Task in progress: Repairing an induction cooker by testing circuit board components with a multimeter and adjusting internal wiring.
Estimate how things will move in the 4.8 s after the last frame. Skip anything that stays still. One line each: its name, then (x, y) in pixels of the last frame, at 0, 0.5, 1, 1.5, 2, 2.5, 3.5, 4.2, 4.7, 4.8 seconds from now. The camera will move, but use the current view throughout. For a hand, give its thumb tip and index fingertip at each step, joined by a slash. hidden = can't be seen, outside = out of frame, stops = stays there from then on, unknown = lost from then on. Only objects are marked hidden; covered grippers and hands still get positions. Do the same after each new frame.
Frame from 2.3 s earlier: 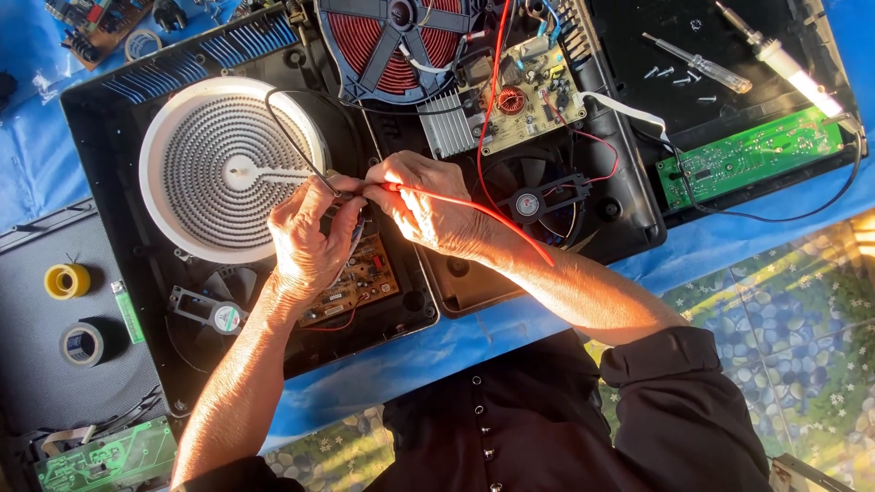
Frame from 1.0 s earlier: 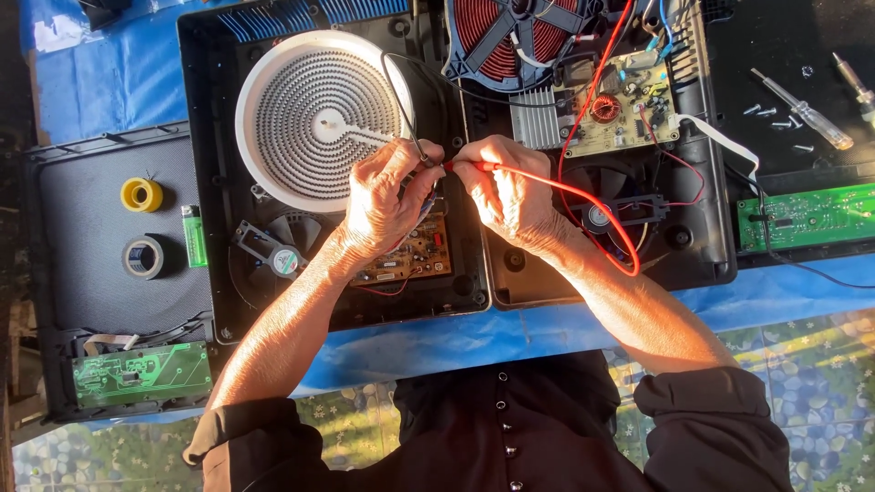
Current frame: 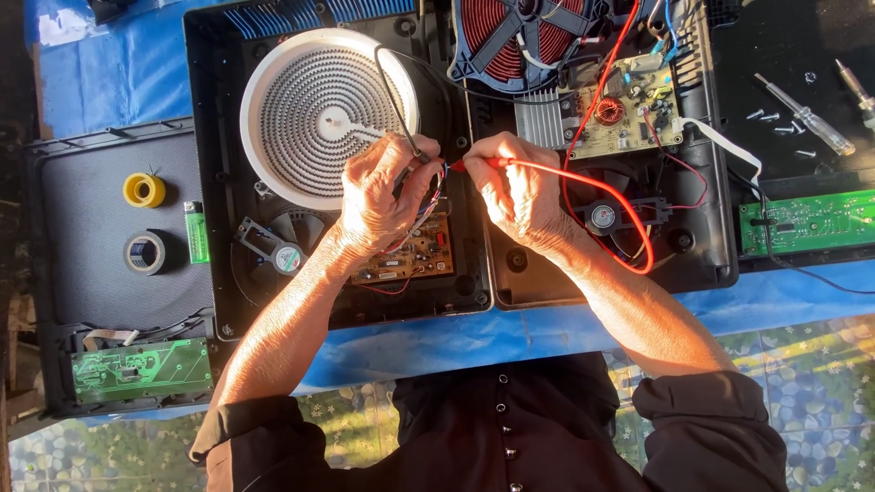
black multimeter probe with lead: (422, 157) (431, 162) (431, 162) (433, 161) (436, 162) stops
left hand: (438, 155)/(436, 144) (447, 164)/(446, 155) (447, 163)/(444, 149) (447, 163)/(445, 149) (450, 166)/(448, 152) stops

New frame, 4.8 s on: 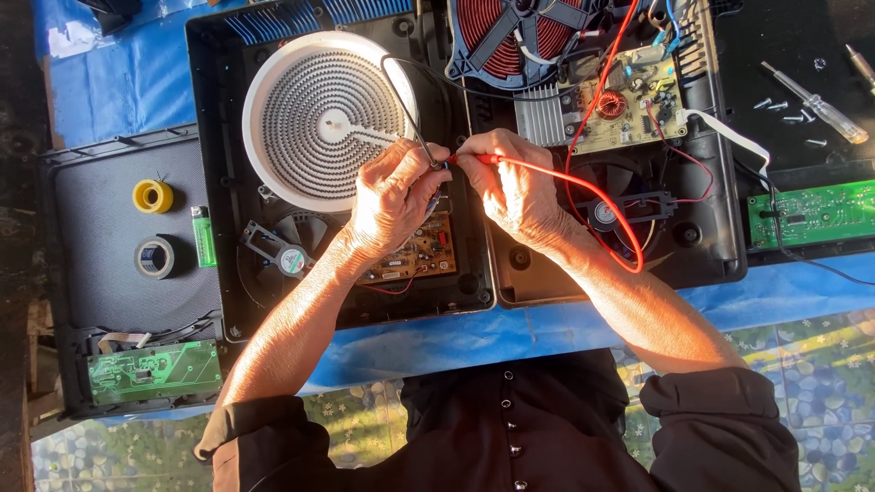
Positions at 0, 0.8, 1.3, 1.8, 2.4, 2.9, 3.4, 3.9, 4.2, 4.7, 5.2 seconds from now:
red multimeter probe with lead: (484, 159) (487, 160) (485, 159) (482, 161) (481, 159) (478, 169) (483, 213) (482, 203) (472, 203) (482, 211) (485, 189)
black multimeter probe with lead: (435, 165) (439, 164) (439, 164) (433, 164) (434, 161) (426, 185) (410, 206) stops
bundle of red, blue and white wires: (433, 202) (437, 199) (435, 202) (429, 205) (431, 203) (444, 181) (436, 181) stops
left hand: (448, 165)/(445, 150) (451, 166)/(449, 150) (451, 167)/(449, 151) (444, 165)/(441, 157) (447, 166)/(443, 153) (443, 188)/(442, 168) (429, 202)/(426, 188) stops
right hand: (461, 154)/(463, 153) (461, 153)/(463, 155) (463, 153)/(465, 152) (457, 159)/(461, 157) (456, 154)/(464, 156) (453, 166)/(459, 173) (453, 207)/(455, 205) (466, 197)/(470, 203) (476, 184)/(475, 208) (457, 218)/(460, 207) (467, 199)/(460, 190)

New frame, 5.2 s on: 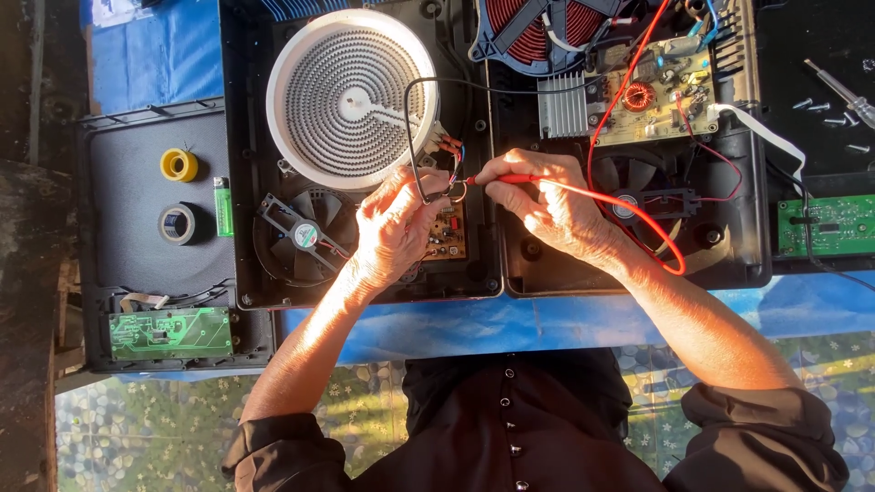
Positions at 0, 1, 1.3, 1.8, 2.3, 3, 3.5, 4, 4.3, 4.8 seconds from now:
red multimeter probe with lead: (509, 179) (504, 173) (505, 171) (500, 176) (505, 183) (506, 153) (502, 148) (503, 155) (490, 163) (486, 166)
black multimeter probe with lead: (433, 197) (432, 197) (434, 198) (438, 201) (449, 195) (454, 199) (462, 207) (439, 195) (438, 203) (437, 204)
bundle of red, blue and white wires: (457, 169) (458, 167) (457, 167) (455, 167) (440, 170) (437, 164) (438, 164) (446, 168) (452, 170) (453, 170)
left hand: (449, 194)/(448, 177) (445, 194)/(446, 181) (447, 196)/(445, 183) (451, 198)/(452, 186) (444, 204)/(448, 184) (450, 207)/(449, 187) (450, 216)/(452, 194) (437, 211)/(452, 197) (445, 201)/(450, 186) (449, 203)/(448, 188)
right hand: (490, 189)/(482, 179) (492, 168)/(485, 164) (492, 169)/(483, 165) (488, 178)/(487, 169) (500, 188)/(485, 180) (505, 147)/(500, 152) (508, 132)/(503, 141) (499, 137)/(497, 154) (486, 142)/(490, 156) (486, 144)/(494, 155)

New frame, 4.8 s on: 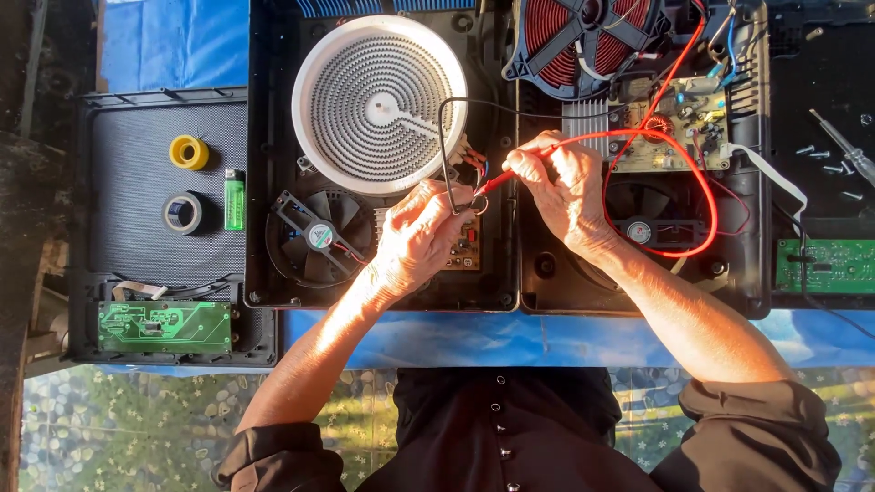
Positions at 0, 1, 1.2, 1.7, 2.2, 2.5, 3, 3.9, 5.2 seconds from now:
right hand: (511, 151)/(517, 164) (497, 158)/(506, 170) (494, 164)/(502, 172) (500, 168)/(510, 169) (510, 155)/(512, 164) (508, 157)/(509, 169) (495, 173)/(503, 176) (480, 186)/(499, 179) (501, 167)/(501, 178)

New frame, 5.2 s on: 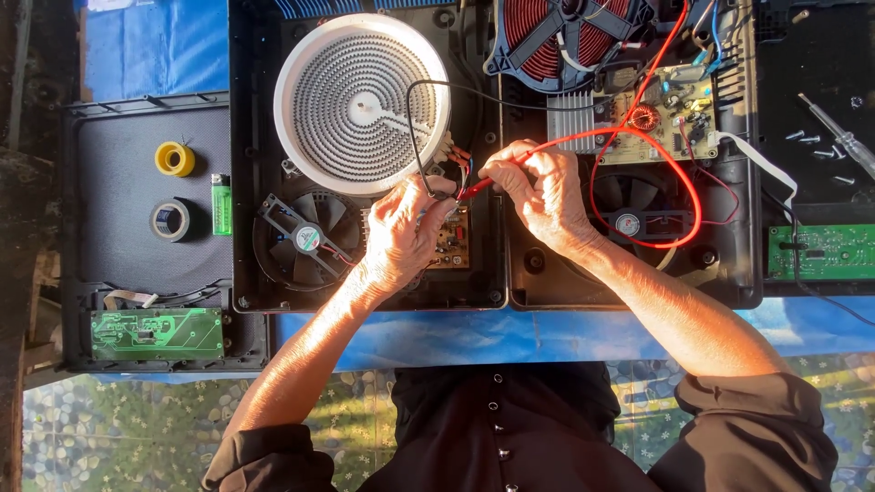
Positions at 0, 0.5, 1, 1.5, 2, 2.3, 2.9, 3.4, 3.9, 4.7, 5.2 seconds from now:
red multimeter probe with lead: (492, 178) (495, 176) (496, 176) (498, 180) (506, 175) (524, 161) (523, 152) (578, 116) (463, 156) (437, 197) (447, 186)
black multimeter probe with lead: (432, 197) (422, 198) (422, 198) (420, 198) (435, 169) (483, 160) (493, 162) (555, 159) (445, 165) (443, 187) (442, 183)
bundle of red, blue and white wires: (462, 178) (461, 186) (462, 186) (460, 186) (458, 196) (461, 201) (459, 185) (458, 174) (443, 184) (448, 161) (434, 202)
left hand: (453, 198)/(453, 184) (445, 197)/(446, 183) (447, 197)/(445, 184) (444, 200)/(426, 171) (457, 180)/(455, 157) (491, 175)/(473, 156) (488, 182)/(490, 165) (452, 197)/(434, 194) (451, 188)/(438, 190) (441, 207)/(453, 183) (438, 206)/(435, 194)
right hand: (487, 162)/(488, 173) (490, 156)/(492, 169) (490, 160)/(489, 174) (492, 164)/(487, 176) (484, 168)/(485, 171) (505, 152)/(496, 142) (511, 153)/(508, 148) (576, 95)/(563, 103) (465, 174)/(457, 168) (464, 195)/(459, 179) (456, 179)/(474, 175)

